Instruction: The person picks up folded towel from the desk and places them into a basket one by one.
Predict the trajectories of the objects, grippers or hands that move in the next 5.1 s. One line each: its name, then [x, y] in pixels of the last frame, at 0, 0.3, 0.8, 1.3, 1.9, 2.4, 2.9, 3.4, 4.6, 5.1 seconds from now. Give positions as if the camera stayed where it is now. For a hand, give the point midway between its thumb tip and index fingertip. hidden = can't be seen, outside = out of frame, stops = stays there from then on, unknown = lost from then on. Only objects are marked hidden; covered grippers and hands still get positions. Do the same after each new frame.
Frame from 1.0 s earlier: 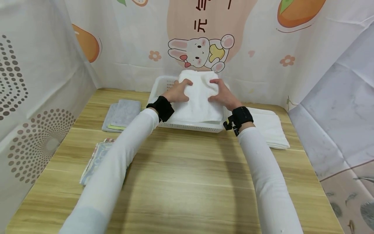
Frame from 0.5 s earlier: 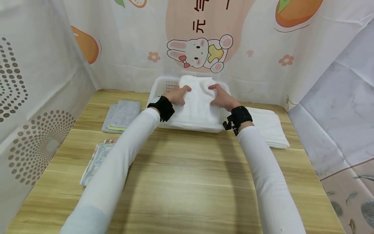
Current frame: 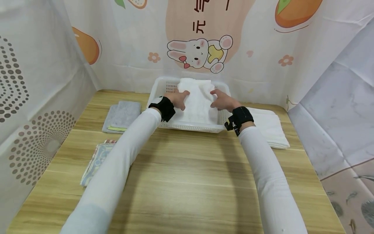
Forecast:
left hand: [190, 100] [187, 102] [186, 100] [183, 104] [185, 104] [186, 107] [195, 112] [194, 119] [191, 133] [190, 132]
right hand: [214, 99] [212, 101] [210, 105] [210, 109] [213, 105] [212, 106] [203, 105] [198, 112] [195, 130] [195, 131]

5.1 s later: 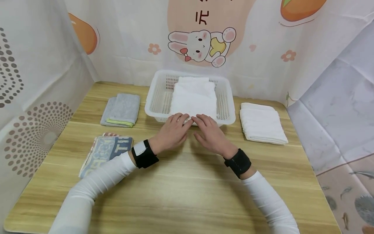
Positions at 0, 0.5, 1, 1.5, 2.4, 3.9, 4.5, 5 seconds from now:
right hand: [197, 126] [198, 126] [206, 128] [213, 127] [232, 120] [266, 114] [264, 117] [263, 118]

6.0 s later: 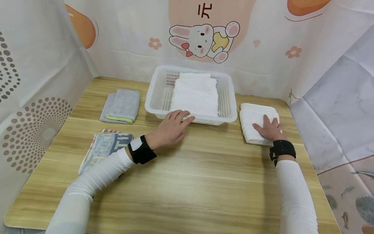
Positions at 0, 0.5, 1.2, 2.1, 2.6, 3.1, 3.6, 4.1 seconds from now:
folded white towel: [260, 124] [259, 127] hidden [256, 133] [255, 136] [253, 139] [252, 141] [250, 144]

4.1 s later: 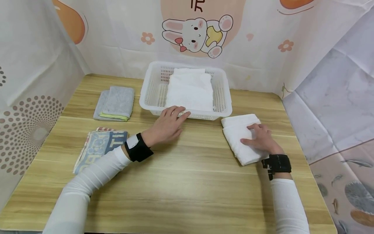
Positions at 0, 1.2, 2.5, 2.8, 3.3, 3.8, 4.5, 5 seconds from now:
folded white towel: [245, 138] [241, 143] [233, 146] [229, 146] [223, 147] [215, 148] [209, 148] [206, 148]
right hand: [250, 134] [245, 138] [236, 141] [232, 142] [227, 142] [220, 142] [215, 142] [212, 142]

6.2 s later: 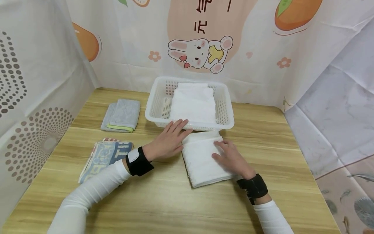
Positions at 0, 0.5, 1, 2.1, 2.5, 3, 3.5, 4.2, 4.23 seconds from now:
left hand: [190, 138] [187, 141] [184, 145] [188, 150] [189, 151] stops
right hand: [218, 149] [226, 146] [228, 146] [221, 149] [218, 149] [217, 148] [217, 149] stops

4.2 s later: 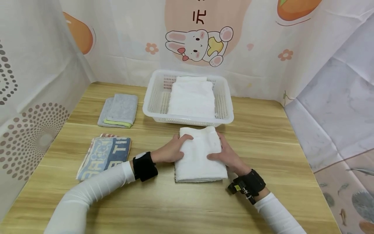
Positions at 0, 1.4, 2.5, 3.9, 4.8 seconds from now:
folded white towel: [200, 155] [198, 154] [195, 117] [198, 97] [195, 99]
left hand: [190, 146] [188, 143] [187, 107] [193, 88] [188, 93]
right hand: [213, 145] [211, 150] [209, 113] [210, 93] [209, 99]

